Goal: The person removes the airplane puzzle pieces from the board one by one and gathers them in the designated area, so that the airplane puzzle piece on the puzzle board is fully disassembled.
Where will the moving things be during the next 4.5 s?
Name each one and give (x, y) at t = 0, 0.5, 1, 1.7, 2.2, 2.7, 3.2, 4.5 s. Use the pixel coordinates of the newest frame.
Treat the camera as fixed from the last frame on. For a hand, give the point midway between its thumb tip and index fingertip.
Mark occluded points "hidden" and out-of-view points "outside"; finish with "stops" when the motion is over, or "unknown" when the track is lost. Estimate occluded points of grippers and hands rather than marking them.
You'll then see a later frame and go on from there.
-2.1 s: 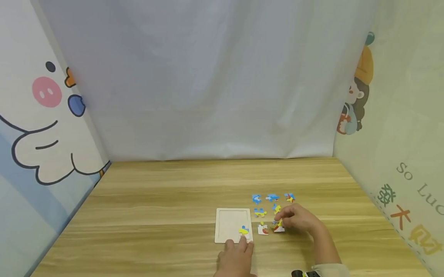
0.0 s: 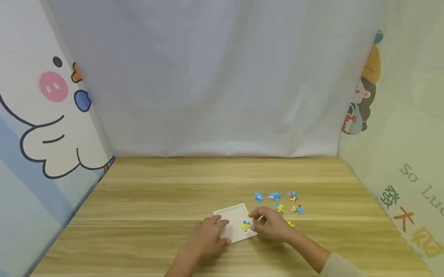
yellow, blue and white puzzle piece: (246, 226) (246, 225) (246, 227) (245, 224) (248, 224) (259, 226) (278, 228) (306, 224)
right hand: (246, 218) (241, 220) (240, 223) (240, 218) (243, 217) (253, 218) (273, 219) (300, 218)

